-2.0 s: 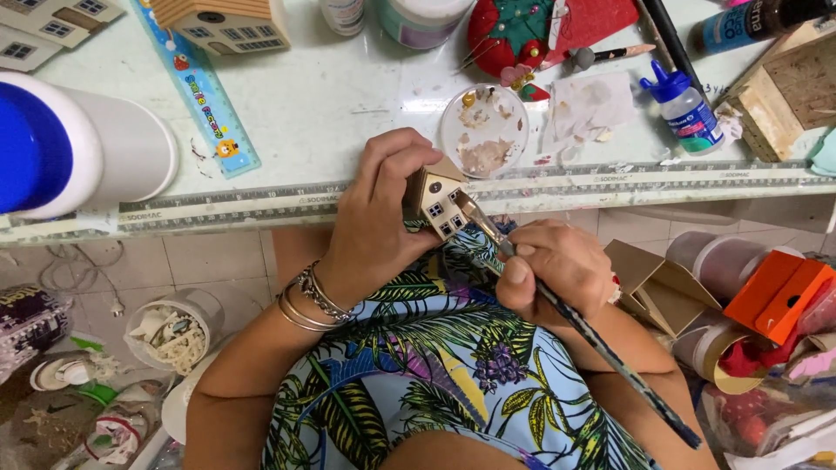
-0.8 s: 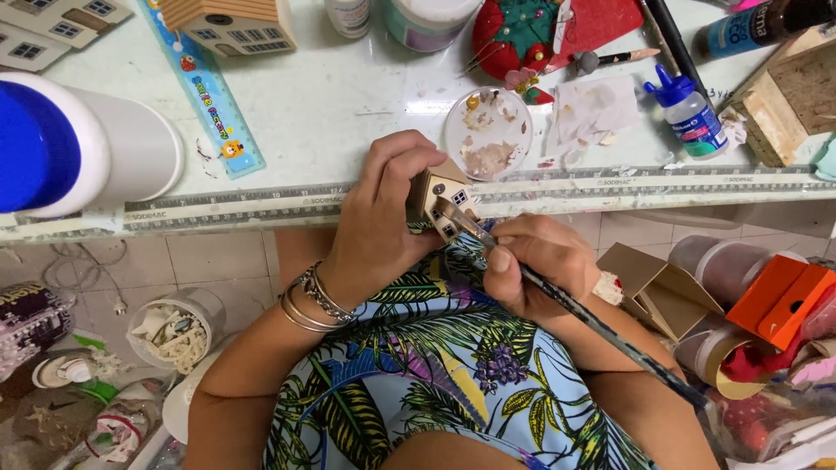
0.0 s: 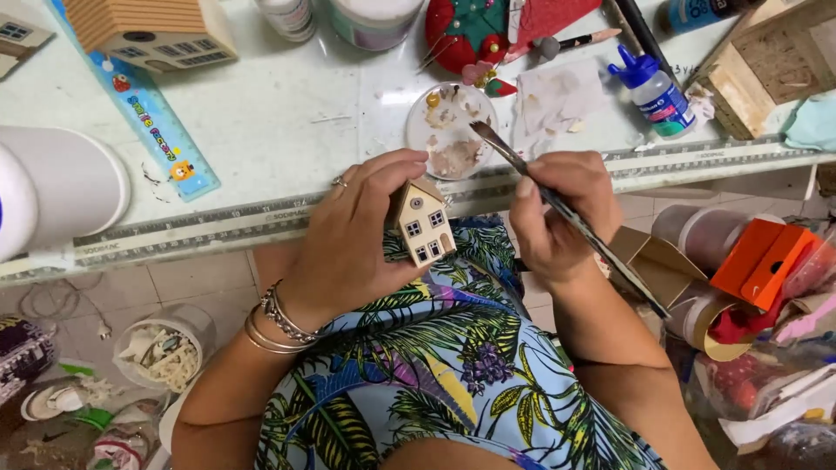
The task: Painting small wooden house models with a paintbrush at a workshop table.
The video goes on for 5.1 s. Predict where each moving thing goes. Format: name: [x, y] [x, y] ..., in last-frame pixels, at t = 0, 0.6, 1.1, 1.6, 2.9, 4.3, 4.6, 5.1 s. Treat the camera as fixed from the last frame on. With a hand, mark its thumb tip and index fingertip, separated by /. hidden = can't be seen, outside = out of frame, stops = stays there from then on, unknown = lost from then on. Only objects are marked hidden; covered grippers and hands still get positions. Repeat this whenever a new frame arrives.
small wooden house model: [422, 223] [421, 220] [409, 208] stops
long dark paintbrush: [570, 219] [539, 192] [620, 272] [543, 316] [535, 312] [552, 297] [556, 292] [543, 308]
left hand: [443, 255]/[421, 168] [433, 244]/[419, 167] [414, 214]/[410, 159] [401, 223]/[415, 155] [387, 230]/[413, 158] [390, 230]/[412, 157] [392, 225]/[411, 155] [402, 218]/[411, 155]
right hand: [525, 179]/[537, 172] [498, 155]/[506, 151] [557, 229]/[543, 236] [466, 271]/[474, 266] [466, 259]/[479, 252] [457, 247]/[463, 240] [457, 243]/[464, 237] [451, 260]/[457, 248]

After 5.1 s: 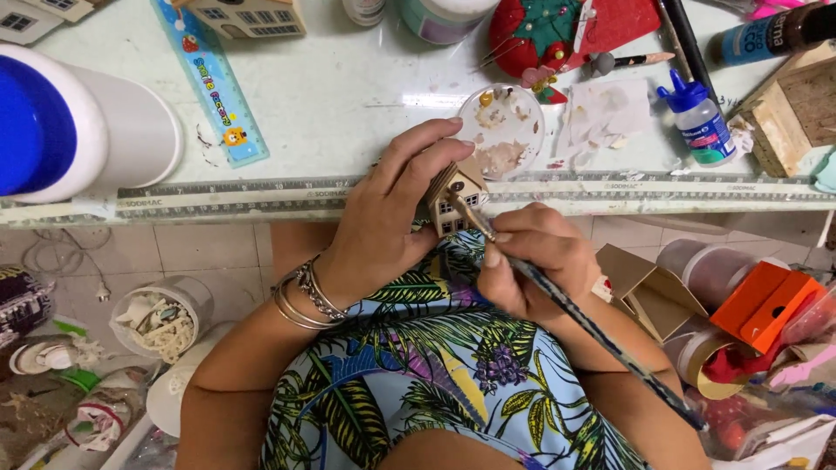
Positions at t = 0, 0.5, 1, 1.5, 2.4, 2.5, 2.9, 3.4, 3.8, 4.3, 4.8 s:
small wooden house model: [455, 200] [455, 200] [454, 198] [452, 199] [445, 197] [444, 200] [447, 204] [461, 186] stops
long dark paintbrush: [576, 311] [576, 309] [591, 319] [585, 314] [622, 326] [625, 323] [634, 299] [623, 305] [591, 282] [566, 295] [565, 297]
left hand: [442, 208]/[466, 147] [443, 208]/[466, 145] [432, 217]/[465, 147] [426, 218]/[465, 147] [473, 222]/[438, 151] [473, 225]/[431, 149] [452, 229]/[448, 157] [458, 212]/[455, 160] [462, 207]/[452, 165] [455, 201]/[451, 166] [456, 198]/[452, 166]
right hand: [489, 254]/[494, 244] [485, 253]/[486, 248] [506, 255]/[510, 256] [502, 250]/[512, 244] [542, 263]/[547, 267] [547, 262]/[550, 265] [580, 244]/[591, 236] [571, 258]/[573, 258] [536, 237]/[533, 236] [510, 255]/[519, 244] [502, 257]/[495, 249]

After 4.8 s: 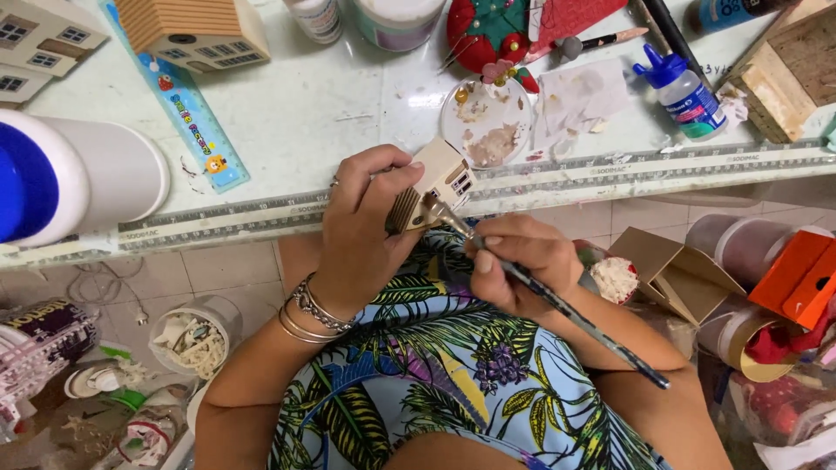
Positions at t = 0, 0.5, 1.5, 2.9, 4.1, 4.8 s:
small wooden house model: [431, 185] [432, 184] [426, 183] [384, 211] [402, 162] [397, 165]
long dark paintbrush: [546, 291] [538, 296] [612, 268] [680, 273] [599, 160] [582, 169]
left hand: [430, 200]/[419, 170] [427, 206]/[423, 167] [429, 203]/[416, 163] [373, 233]/[369, 169] [378, 136]/[417, 112] [379, 137]/[420, 111]
right hand: [478, 256]/[475, 248] [473, 258]/[470, 254] [538, 227]/[545, 224] [590, 225]/[597, 229] [526, 123]/[533, 120] [510, 141]/[517, 131]

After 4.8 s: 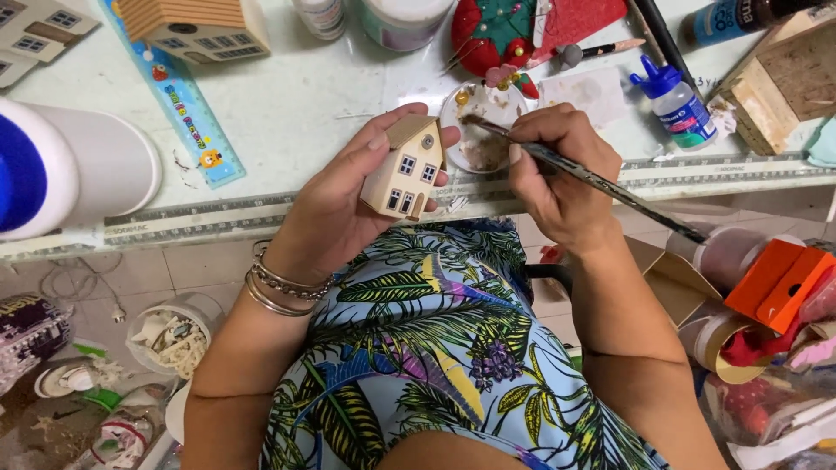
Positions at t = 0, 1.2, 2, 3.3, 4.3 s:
small wooden house model: [402, 167] [405, 176] [406, 177] [362, 164] [366, 177]
long dark paintbrush: [585, 176] [556, 277] [547, 304] [476, 320] [503, 309]
left hand: [387, 139]/[426, 113] [393, 154]/[435, 115] [394, 158]/[431, 115] [334, 142]/[375, 92] [344, 161]/[390, 105]
right hand: [516, 146]/[522, 136] [455, 242]/[445, 235] [441, 256]/[449, 265] [412, 281]/[427, 274] [443, 253]/[450, 254]

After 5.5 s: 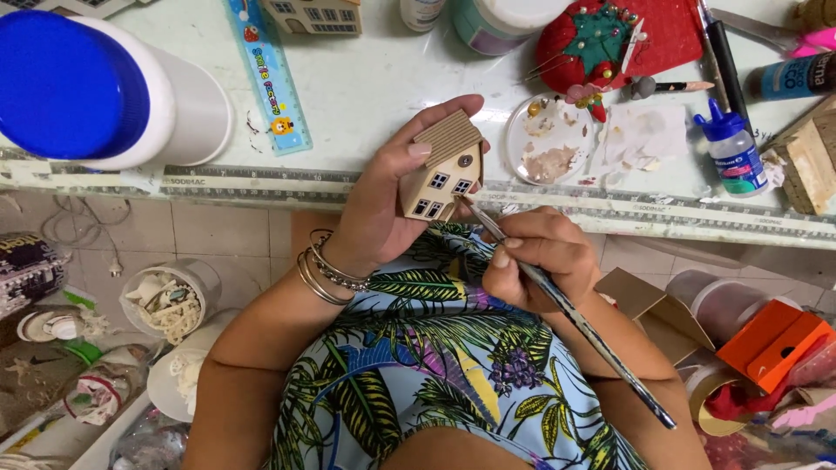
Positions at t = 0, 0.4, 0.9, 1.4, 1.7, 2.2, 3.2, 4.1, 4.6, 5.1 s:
small wooden house model: [441, 167] [441, 166] [442, 168] [442, 168] [443, 168] [426, 163] [428, 165] [429, 166] [431, 163] [423, 156]
long dark paintbrush: [564, 308] [566, 317] [540, 309] [544, 308] [552, 318] [511, 280] [521, 279] [523, 284] [600, 284] [629, 308]
left hand: [429, 146]/[475, 104] [430, 146]/[475, 104] [433, 149]/[476, 105] [429, 150]/[476, 103] [430, 152]/[477, 105] [411, 160]/[435, 94] [414, 163]/[433, 98] [415, 163]/[437, 99] [417, 155]/[442, 94] [397, 121]/[454, 82]
right hand: [499, 255]/[514, 249] [499, 262]/[509, 258] [478, 256]/[492, 245] [474, 250]/[494, 243] [478, 260]/[490, 252] [492, 248]/[482, 256] [485, 274]/[496, 259] [486, 273]/[502, 257] [567, 243]/[584, 236] [551, 256]/[557, 246]

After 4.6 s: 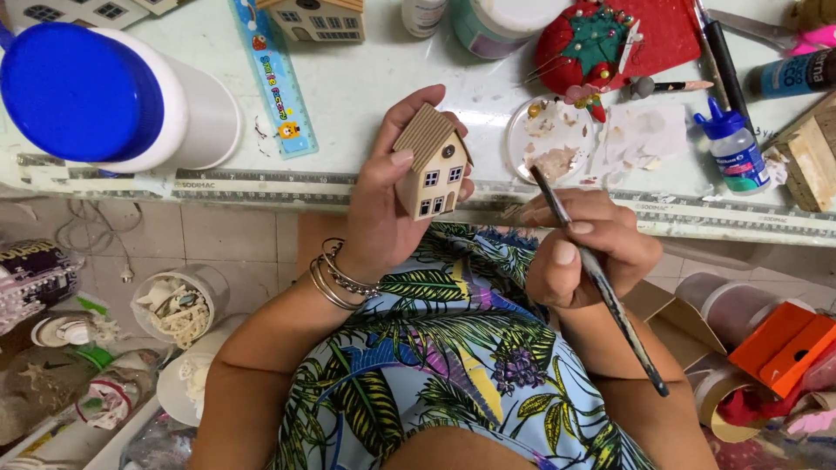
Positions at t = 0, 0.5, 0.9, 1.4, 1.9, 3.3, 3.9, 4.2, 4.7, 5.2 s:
small wooden house model: [431, 163] [424, 157] [418, 158] [436, 159] [458, 153] [465, 163] [470, 165] [470, 165] [476, 174] [498, 179]
long dark paintbrush: [598, 279] [627, 303] [608, 297] [659, 294] [581, 290] [608, 286] [592, 283] [609, 281] [696, 202] [672, 176]
left hand: [417, 155]/[442, 96] [397, 123]/[453, 84] [391, 120]/[452, 96] [451, 188]/[438, 114] [487, 203]/[449, 135] [470, 211]/[464, 150] [478, 207]/[469, 157] [485, 204]/[471, 159] [480, 226]/[479, 157] [498, 235]/[503, 155]
right hand: [565, 240]/[582, 232] [549, 252]/[555, 243] [527, 251]/[549, 245] [601, 242]/[623, 237] [512, 224]/[512, 211] [508, 226]/[508, 226] [505, 229]/[507, 219] [520, 227]/[525, 219] [612, 160]/[619, 157] [589, 142]/[593, 140]

